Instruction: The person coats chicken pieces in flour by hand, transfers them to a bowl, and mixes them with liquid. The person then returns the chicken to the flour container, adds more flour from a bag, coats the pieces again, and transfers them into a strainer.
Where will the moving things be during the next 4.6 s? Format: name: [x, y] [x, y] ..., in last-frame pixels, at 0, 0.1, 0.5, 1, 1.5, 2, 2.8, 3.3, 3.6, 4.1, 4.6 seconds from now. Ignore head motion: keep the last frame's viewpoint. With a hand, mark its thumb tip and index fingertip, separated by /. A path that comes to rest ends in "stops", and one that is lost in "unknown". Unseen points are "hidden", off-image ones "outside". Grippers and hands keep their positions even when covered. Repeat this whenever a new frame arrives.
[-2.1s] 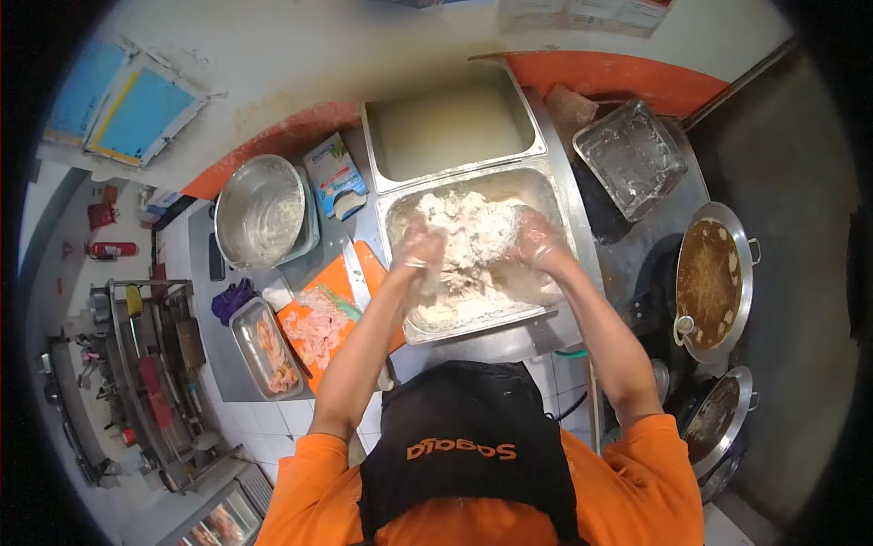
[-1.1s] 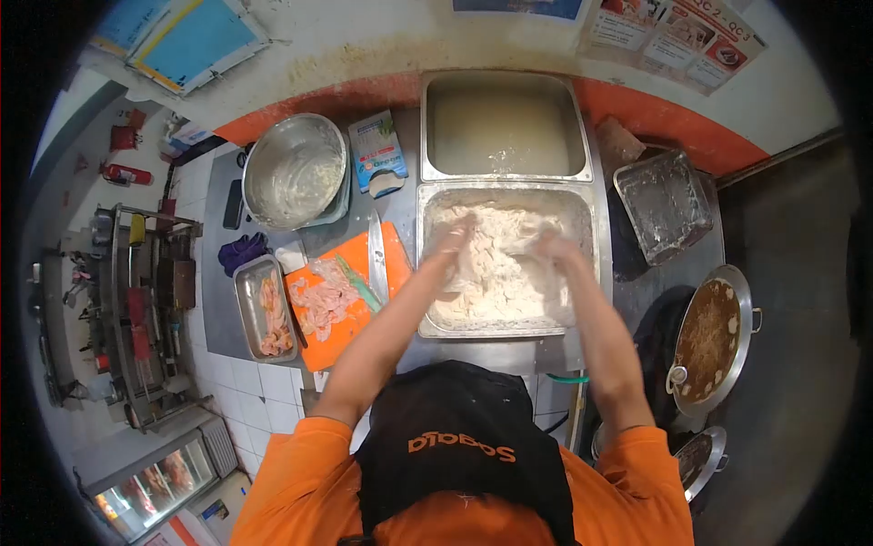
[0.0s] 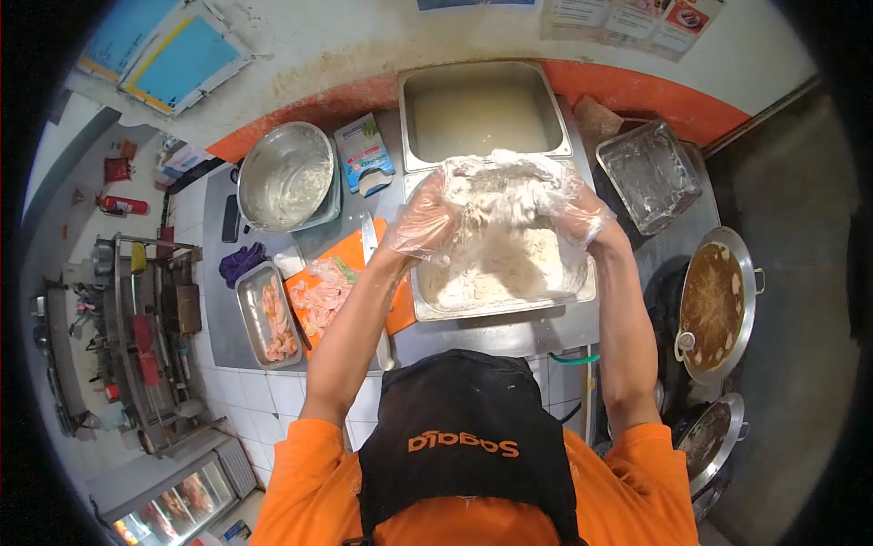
flour-coated chicken pieces: [501, 198] [498, 227] [492, 220] [492, 224] [490, 229] [494, 236] [491, 239] [502, 229] [493, 245] [488, 230] [489, 243]
left hand: [455, 217]/[465, 188] [444, 220]/[444, 198] [471, 210]/[486, 218] [484, 232]/[480, 248] [472, 199]/[478, 208] [456, 223]/[462, 233] [456, 197]/[435, 206] [466, 209]/[461, 214] [490, 236]/[491, 233] [464, 213]/[456, 224] [456, 236]/[452, 236]
right hand: [530, 200]/[525, 176] [530, 211]/[526, 205] [488, 238]/[498, 206] [493, 246]/[506, 233] [495, 223]/[497, 204] [533, 248]/[535, 223] [510, 227]/[510, 214] [529, 226]/[525, 208] [504, 251]/[506, 224] [524, 225]/[516, 217] [523, 247]/[515, 212]

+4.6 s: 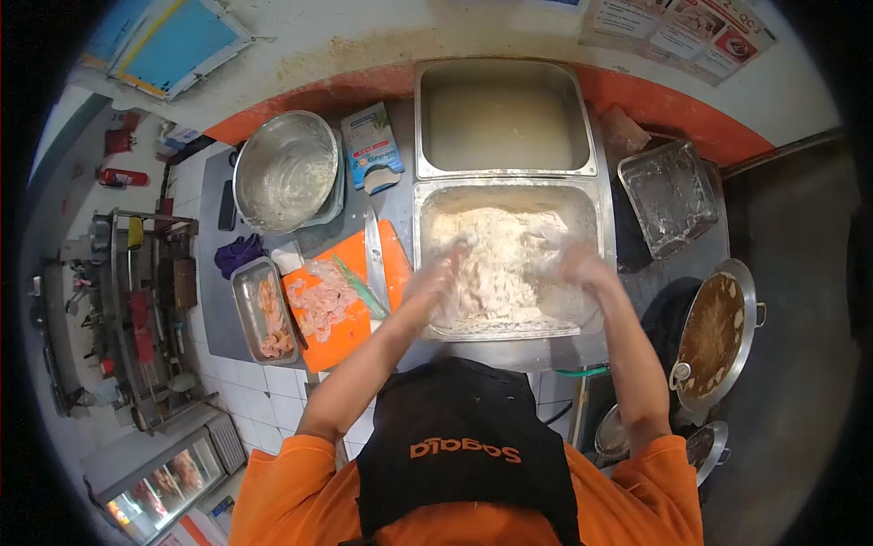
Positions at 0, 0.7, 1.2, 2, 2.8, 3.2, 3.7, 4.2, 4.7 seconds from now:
flour-coated chicken pieces: [501, 266] [511, 246] [510, 254] [504, 258] [513, 257] [500, 254] [501, 273] [506, 235] [507, 245]
left hand: [467, 256]/[461, 250] [472, 259]/[464, 261] [488, 231]/[485, 235] [482, 196]/[481, 197] [490, 267]/[489, 263] [466, 209]/[470, 218] [478, 271]/[466, 267] [483, 252]/[483, 253] [380, 268]/[391, 247]
right hand: [537, 278]/[532, 237] [542, 277]/[547, 234] [524, 272]/[536, 235] [524, 233]/[524, 227] [530, 256]/[537, 235] [535, 241]/[536, 235] [509, 273]/[515, 253] [535, 261]/[544, 235] [537, 254]/[541, 222]

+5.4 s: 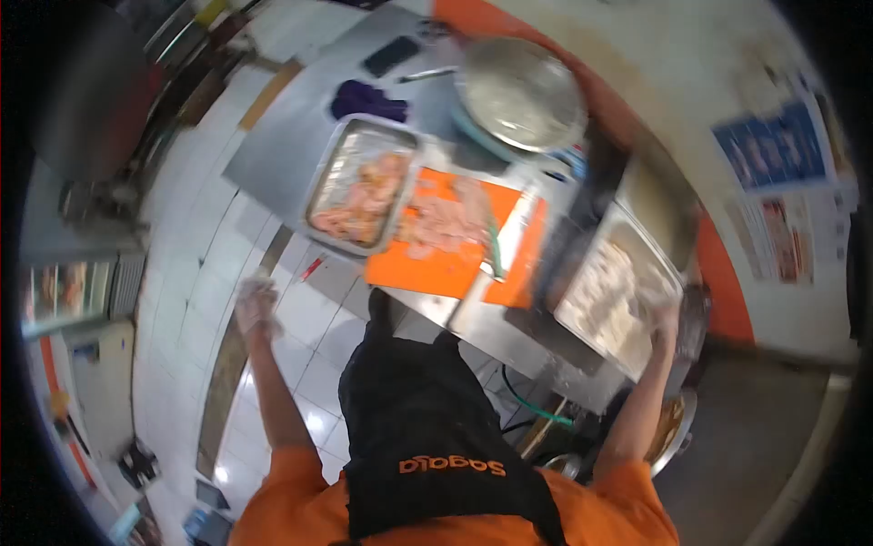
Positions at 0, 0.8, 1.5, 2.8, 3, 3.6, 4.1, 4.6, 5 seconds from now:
flour-coated chicken pieces: [607, 289] [607, 289] [607, 289] [598, 281] [627, 279] [674, 286] [564, 213] [515, 223] [515, 223]
round steel bowl: [520, 93] [520, 93] [531, 108] [514, 228] stops
mesh strainer with red handle: hidden hidden [243, 311] [518, 229] [512, 223] stops
left hand: [265, 278]/[264, 269] [325, 258]/[318, 259] [247, 378]/[233, 387] [467, 274]/[459, 237] [457, 261]/[450, 239] [437, 231]/[429, 203] [453, 216]/[445, 191] [509, 225]/[512, 205] [594, 266]/[612, 258]
right hand: [654, 291]/[655, 276] [608, 273]/[617, 262] [548, 163]/[547, 160] [608, 277]/[615, 272] [640, 291]/[649, 290] [695, 289]/[701, 262] [582, 233]/[596, 201] [595, 323]/[596, 310] [591, 272]/[604, 261]

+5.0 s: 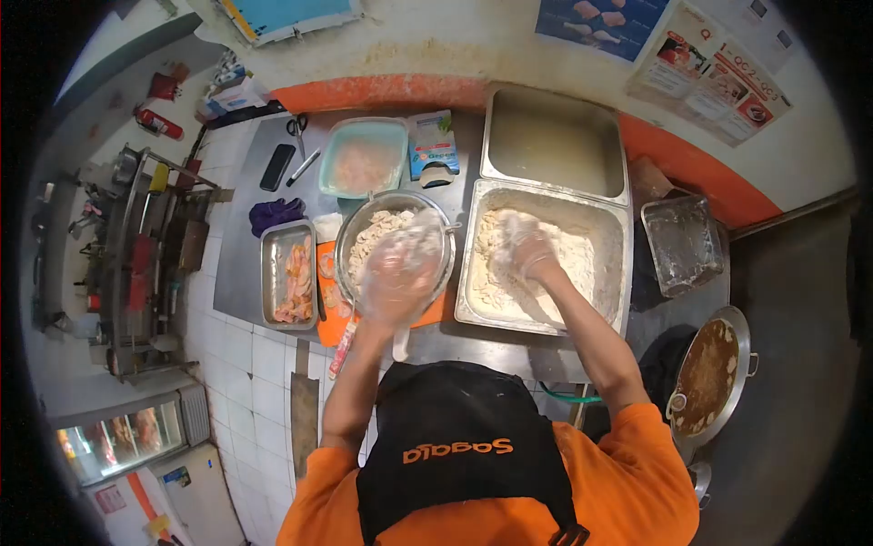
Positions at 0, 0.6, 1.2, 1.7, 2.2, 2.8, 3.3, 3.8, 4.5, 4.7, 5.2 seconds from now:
left hand: [425, 264]/[431, 249] [281, 328]/[275, 310] [312, 283]/[305, 254] [352, 265]/[354, 239] [506, 245]/[511, 238] [507, 285]/[509, 276] [460, 255]/[462, 231] [338, 271]/[344, 252] [302, 321]/[294, 297] [295, 301]/[285, 276] [357, 265]/[358, 242]
right hand: [501, 254]/[514, 234] [528, 240]/[535, 231] [493, 235]/[492, 207] [427, 235]/[431, 214] [517, 294]/[515, 271] [547, 305]/[549, 292] [571, 276]/[572, 271] [511, 246]/[510, 244] [518, 244]/[517, 236] [510, 231]/[509, 232] [407, 244]/[399, 222]

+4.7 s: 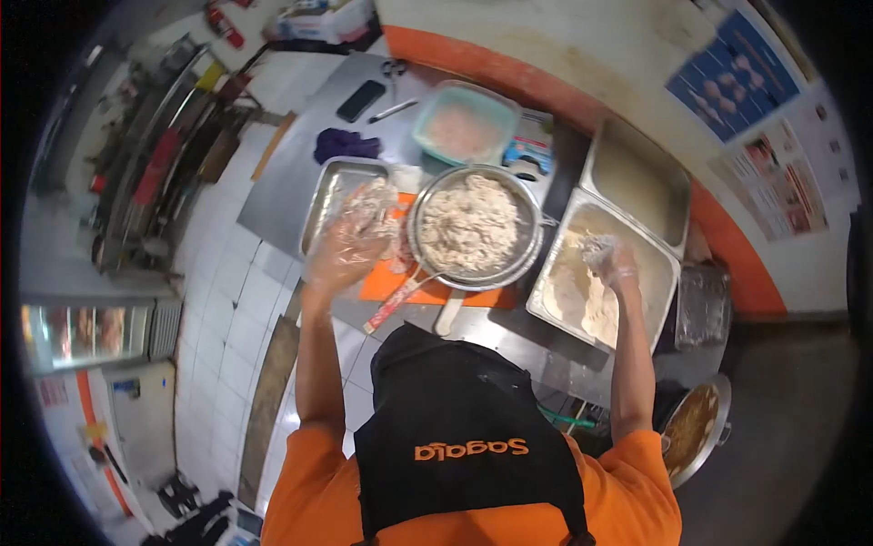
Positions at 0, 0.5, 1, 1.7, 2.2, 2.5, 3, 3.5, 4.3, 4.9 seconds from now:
left hand: [387, 238]/[384, 206] [462, 223]/[466, 202] [438, 230]/[441, 200] [407, 236]/[409, 204] [467, 255]/[481, 208] [484, 241]/[497, 199] [578, 276]/[593, 266] [603, 271]/[596, 270] [448, 231]/[450, 202] [426, 236]/[434, 207]
right hand: [592, 245]/[588, 245] [535, 222]/[533, 198] [571, 286]/[572, 275] [613, 262]/[615, 261] [589, 276]/[605, 268] [568, 309]/[568, 286] [646, 286]/[645, 273] [623, 307]/[626, 305] [601, 253]/[602, 253] [607, 264]/[612, 258]

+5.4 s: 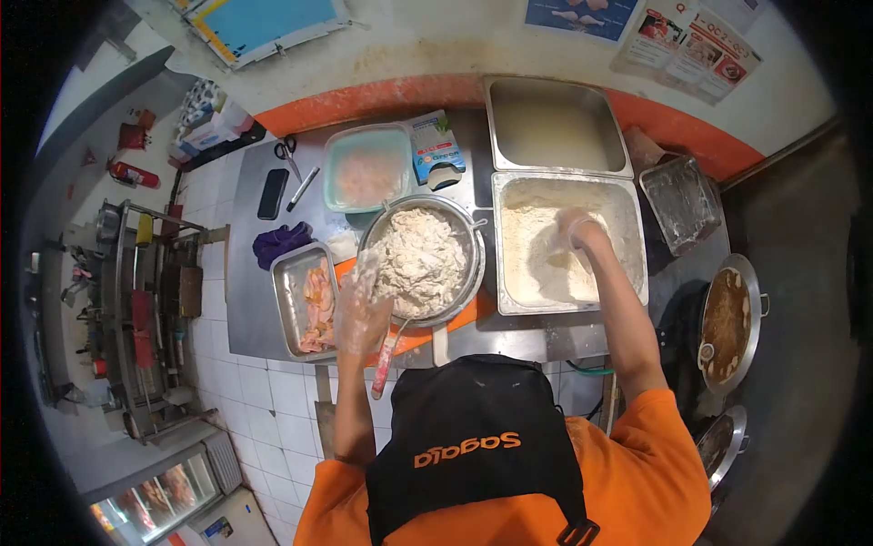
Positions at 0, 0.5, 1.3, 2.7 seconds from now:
flour-coated chicken pieces: [419, 261] [417, 262] [419, 252] [576, 237]
mesh strainer with red handle: [419, 258] [416, 260] [415, 248] [573, 234]
left hand: [390, 297]/[373, 261] [411, 330]/[387, 331] [421, 343]/[404, 339] [552, 304]/[530, 302]
right hand: [548, 246]/[559, 228] [572, 276]/[568, 249] [609, 225]/[606, 227] [680, 199]/[676, 190]

